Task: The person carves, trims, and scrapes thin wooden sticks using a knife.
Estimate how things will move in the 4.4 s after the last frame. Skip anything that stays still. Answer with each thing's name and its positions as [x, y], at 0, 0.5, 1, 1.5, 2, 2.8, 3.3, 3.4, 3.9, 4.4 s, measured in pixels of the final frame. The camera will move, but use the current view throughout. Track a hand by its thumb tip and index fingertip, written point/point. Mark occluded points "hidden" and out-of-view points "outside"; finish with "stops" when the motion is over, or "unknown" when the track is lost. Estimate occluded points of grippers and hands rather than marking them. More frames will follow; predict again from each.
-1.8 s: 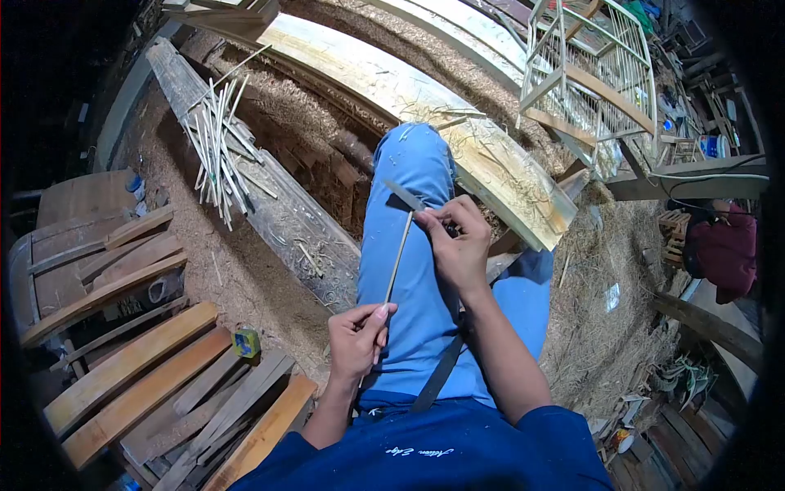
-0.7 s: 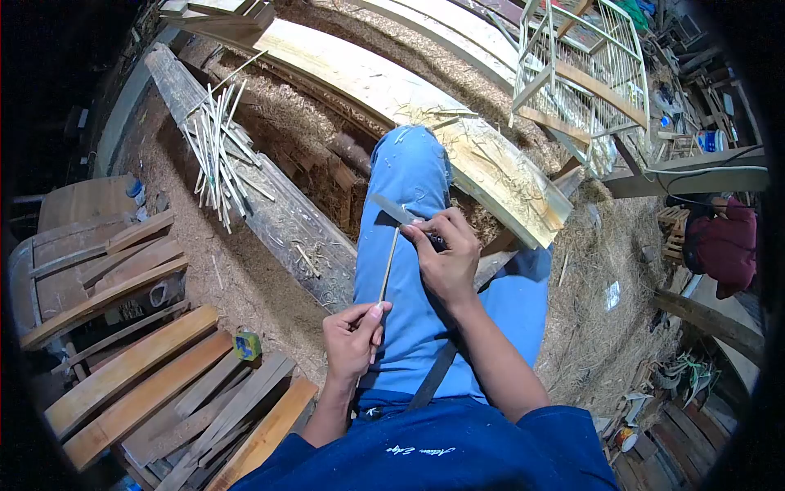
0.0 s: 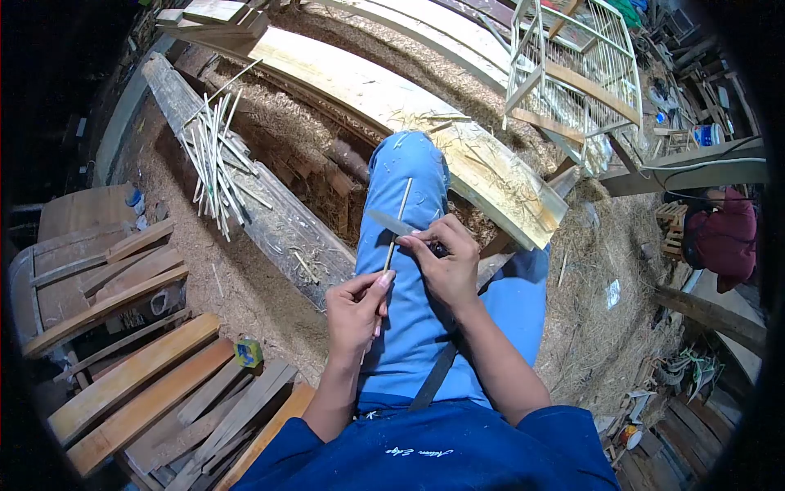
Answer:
thin wooden stick: [389, 255] [382, 294] [392, 254] [390, 271] [391, 264] [396, 251] [395, 252] [395, 252] [399, 269] [398, 271]
knife with blue handle: [408, 231] [407, 223] [409, 234] [415, 215] [413, 227] [415, 238] [416, 216] [416, 216] [457, 216] [414, 245]
left hand: [388, 277]/[394, 275] [381, 307]/[387, 307] [391, 272]/[393, 267] [387, 295]/[388, 290] [390, 287]/[392, 283] [394, 275]/[395, 271] [394, 275]/[394, 269] [394, 274]/[395, 269] [392, 294]/[395, 291] [390, 292]/[396, 289]
right hand: [405, 242]/[417, 238] [405, 231]/[417, 231] [405, 240]/[419, 240] [416, 221]/[427, 221] [415, 233]/[428, 234] [416, 243]/[431, 242] [411, 224]/[429, 225] [413, 221]/[433, 225] [447, 217]/[451, 213] [420, 255]/[426, 251]

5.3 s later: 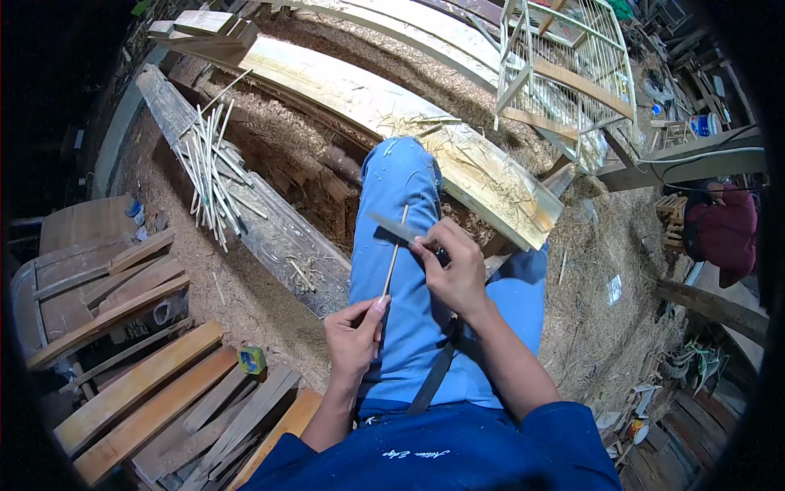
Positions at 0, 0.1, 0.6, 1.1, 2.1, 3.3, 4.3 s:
thin wooden stick: [389, 277] [389, 278] [389, 278] [388, 279] [388, 262] [395, 237] [395, 240]
knife with blue handle: [413, 237] [415, 238] [411, 237] [413, 231] [448, 218] [406, 260] [394, 263]
left hand: [382, 300]/[388, 298] [382, 299]/[387, 298] [382, 301]/[388, 298] [377, 296]/[388, 299] [376, 278]/[388, 277] [379, 273]/[388, 272] [376, 279]/[387, 284]
right hand: [418, 246]/[426, 243] [420, 245]/[428, 243] [421, 242]/[429, 240] [417, 241]/[426, 237] [448, 231]/[445, 199] [421, 283]/[403, 254] [415, 286]/[390, 257]

